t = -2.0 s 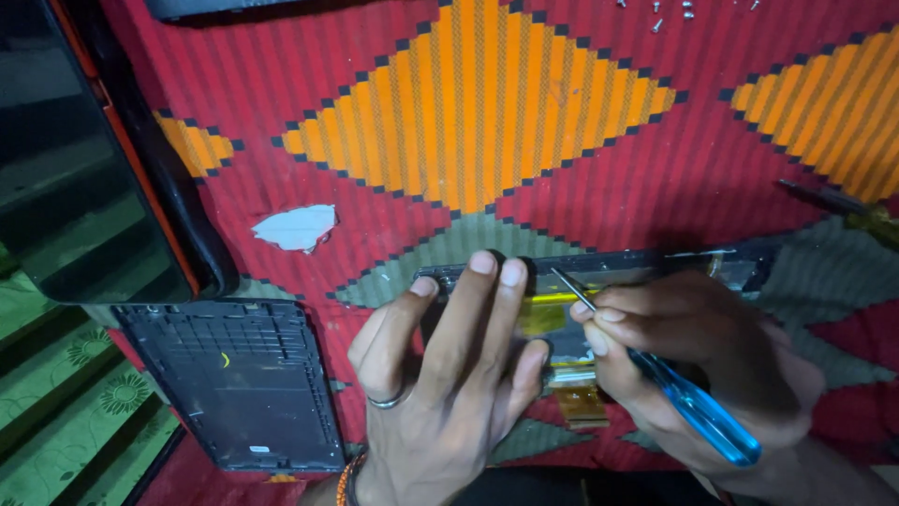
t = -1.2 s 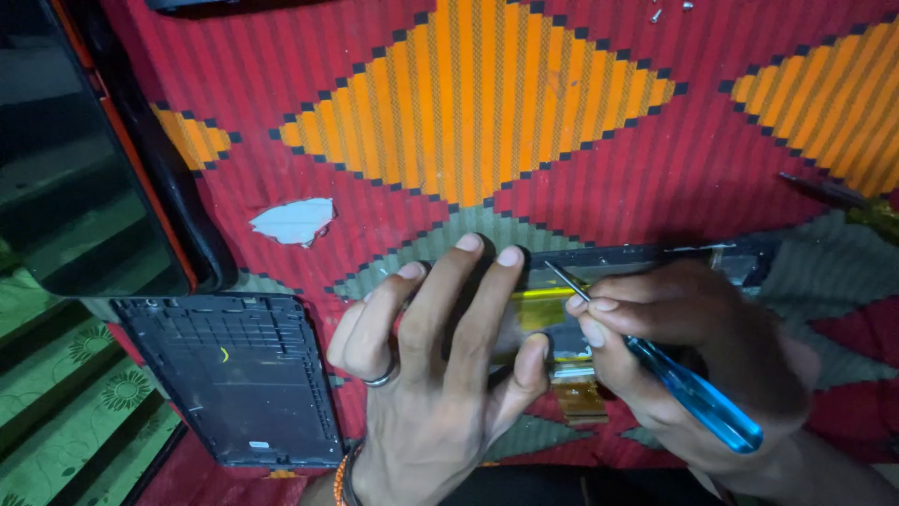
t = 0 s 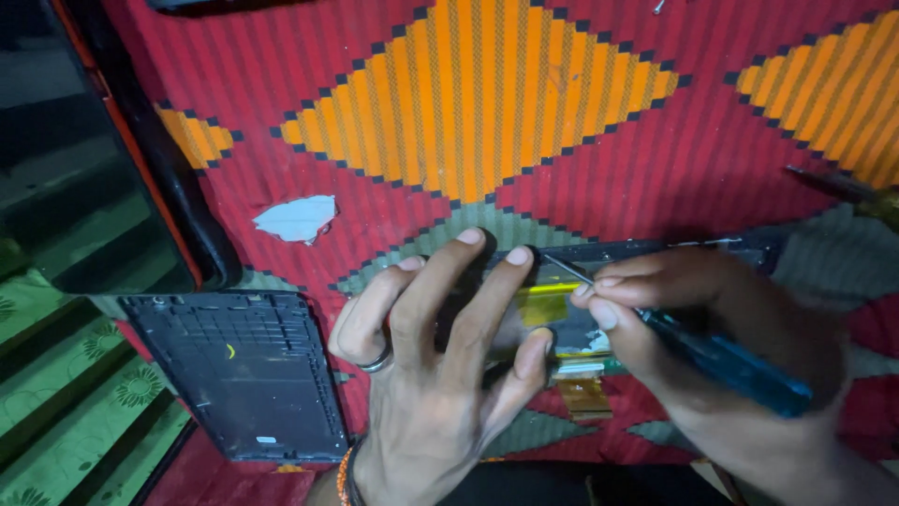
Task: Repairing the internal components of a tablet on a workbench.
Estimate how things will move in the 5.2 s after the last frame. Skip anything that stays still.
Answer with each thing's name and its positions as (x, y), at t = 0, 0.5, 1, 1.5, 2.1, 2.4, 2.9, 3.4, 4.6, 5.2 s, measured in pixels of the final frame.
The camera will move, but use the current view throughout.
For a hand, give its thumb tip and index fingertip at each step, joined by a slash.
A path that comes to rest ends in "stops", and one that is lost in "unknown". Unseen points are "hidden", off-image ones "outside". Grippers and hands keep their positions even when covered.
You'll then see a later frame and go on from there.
blue-handled screwdriver: (674, 332) (695, 306) (690, 323) (688, 325) (688, 326) (687, 324) (695, 324) (696, 324) (675, 337) (668, 337)
left hand: (548, 319)/(522, 258) (549, 324)/(526, 260) (553, 325)/(523, 264) (550, 323)/(524, 264) (550, 323)/(523, 263) (550, 324)/(524, 262) (550, 320)/(532, 266) (550, 321)/(531, 268) (553, 322)/(506, 274) (553, 324)/(514, 278)
right hand: (606, 320)/(632, 287) (618, 316)/(638, 287) (613, 319)/(636, 291) (608, 319)/(632, 289) (608, 318)/(633, 292) (611, 316)/(632, 292) (621, 322)/(645, 282) (621, 317)/(650, 283) (595, 320)/(622, 299) (593, 316)/(621, 303)

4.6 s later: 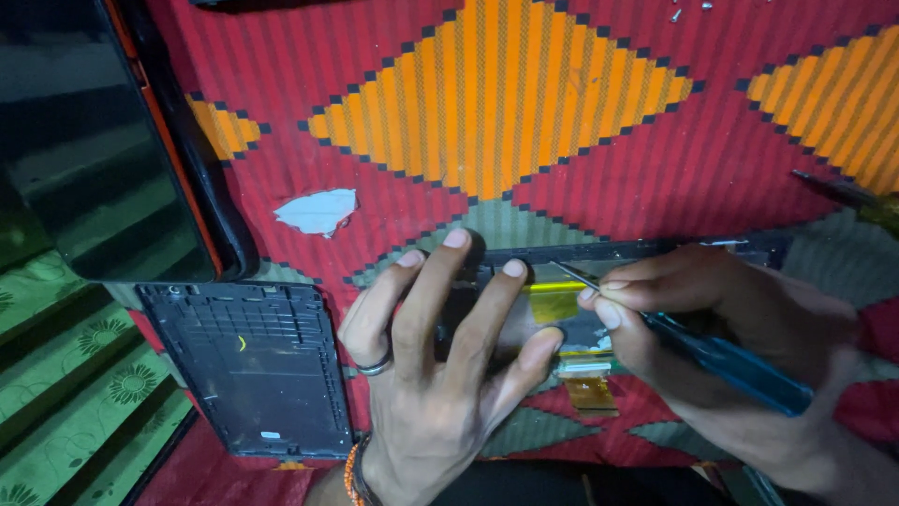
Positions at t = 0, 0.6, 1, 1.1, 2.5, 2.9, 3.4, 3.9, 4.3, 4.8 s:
blue-handled screwdriver: (680, 335) (673, 334) (671, 331) (667, 335) (650, 346) (664, 343) (649, 338) (623, 342) (635, 342) (613, 345)
opened tablet with exposed battery: (587, 316) (584, 316) (583, 316) (583, 317) (574, 320) (576, 322) (572, 322) (569, 319) (568, 323) (564, 324)
left hand: (561, 321)/(517, 272) (560, 322)/(524, 276) (556, 322)/(524, 274) (555, 322)/(518, 274) (562, 327)/(510, 270) (564, 329)/(509, 268) (559, 324)/(506, 268) (558, 331)/(462, 266) (557, 328)/(486, 268) (554, 331)/(462, 268)
right hand: (602, 319)/(628, 298) (600, 315)/(628, 302) (600, 313)/(628, 296) (599, 315)/(624, 297) (584, 313)/(614, 304) (601, 308)/(626, 295) (591, 308)/(612, 298) (563, 323)/(583, 305) (577, 323)/(598, 302) (554, 327)/(578, 311)

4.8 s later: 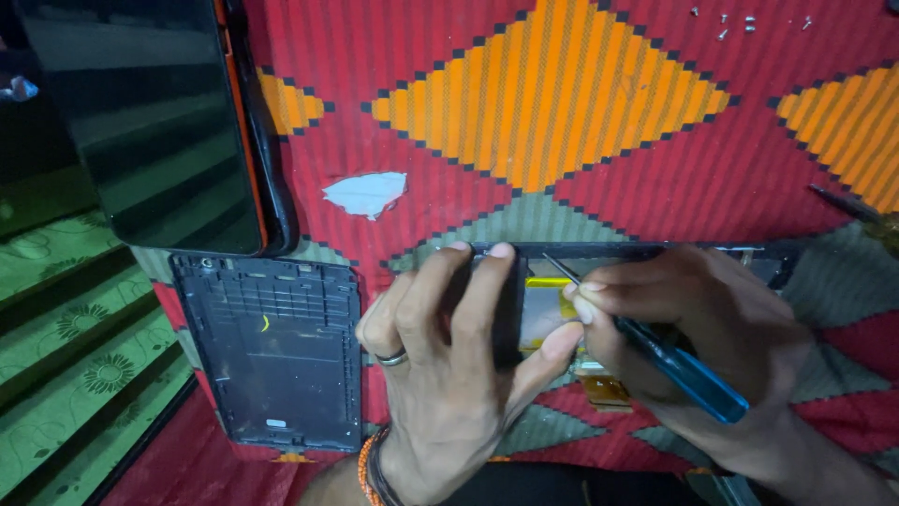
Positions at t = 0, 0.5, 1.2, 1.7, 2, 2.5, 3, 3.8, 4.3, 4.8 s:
blue-handled screwdriver: (645, 336) (644, 336) (757, 385) (648, 329) (639, 329) (640, 325) (630, 323) (635, 315) (620, 314) (619, 314)
left hand: (583, 323)/(505, 253) (585, 324)/(511, 257) (541, 332)/(501, 275) (536, 324)/(504, 269) (520, 323)/(505, 265) (498, 315)/(513, 265) (493, 307)/(512, 267) (504, 323)/(514, 270) stops
right hand: (585, 318)/(613, 302) (583, 308)/(615, 301) (662, 353)/(663, 324) (577, 308)/(600, 278) (576, 295)/(596, 282) (572, 290)/(597, 276) (563, 299)/(591, 282) (571, 294)/(587, 278) (553, 315)/(575, 283) (556, 306)/(571, 279)

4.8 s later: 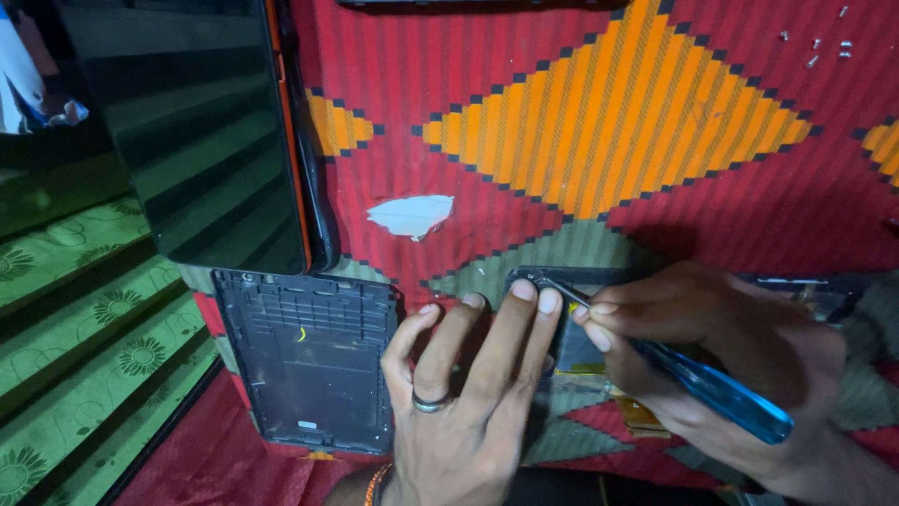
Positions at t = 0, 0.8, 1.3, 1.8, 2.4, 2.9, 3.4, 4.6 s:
blue-handled screwdriver: (666, 356) (664, 354) (666, 351) (682, 354) (696, 356) (705, 358) (702, 360) (688, 359)
right hand: (596, 339)/(615, 315) (601, 346)/(614, 316) (598, 326)/(614, 309) (617, 322)/(640, 306) (619, 322)/(647, 308) (631, 324)/(660, 307) (628, 318)/(653, 312) (618, 324)/(639, 316)

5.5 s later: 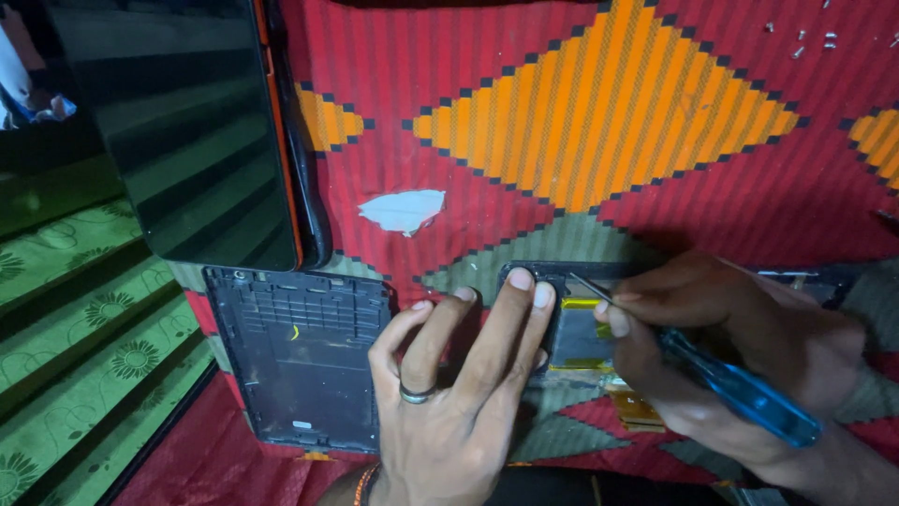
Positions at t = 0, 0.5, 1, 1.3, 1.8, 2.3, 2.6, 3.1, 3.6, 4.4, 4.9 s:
blue-handled screwdriver: (692, 356) (686, 354) (693, 362) (679, 366) (687, 362) (705, 367) (700, 360) (687, 363) (682, 364) (667, 356) (674, 357)
left hand: (537, 344)/(551, 296) (533, 344)/(548, 292) (537, 348)/(552, 290) (534, 340)/(557, 283) (535, 339)/(555, 282) (537, 338)/(547, 292) (542, 335)/(548, 292) (528, 354)/(546, 294) (533, 348)/(550, 296) (535, 332)/(547, 279) (543, 332)/(534, 286)

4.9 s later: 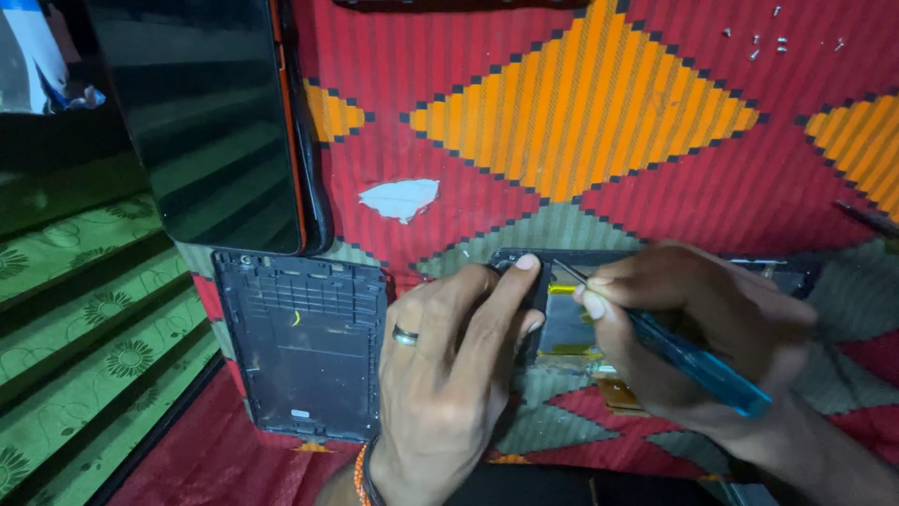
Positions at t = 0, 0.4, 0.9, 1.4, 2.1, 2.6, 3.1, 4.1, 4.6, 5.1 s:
blue-handled screwdriver: (660, 336) (659, 333) (676, 340) (736, 358) (709, 366) (662, 340) (662, 336) (743, 325) (777, 398) (839, 471)
opened tablet with exposed battery: (624, 318) (623, 316) (625, 318) (628, 317) (642, 341) (639, 330) (643, 325) (641, 319) (642, 352) (639, 376)
left hand: (537, 312)/(528, 266) (536, 310)/(528, 262) (539, 310)/(529, 264) (530, 336)/(544, 285) (538, 352)/(533, 309) (541, 349)/(528, 308) (537, 343)/(533, 306) (552, 385)/(529, 324) (523, 360)/(538, 322) (607, 344)/(657, 317)
right hand: (596, 305)/(620, 290) (599, 304)/(622, 288) (614, 313)/(634, 292) (661, 321)/(711, 307) (645, 344)/(651, 335) (594, 337)/(616, 309) (594, 337)/(614, 308) (666, 299)/(685, 290) (730, 371)/(744, 366) (817, 448)/(775, 395)

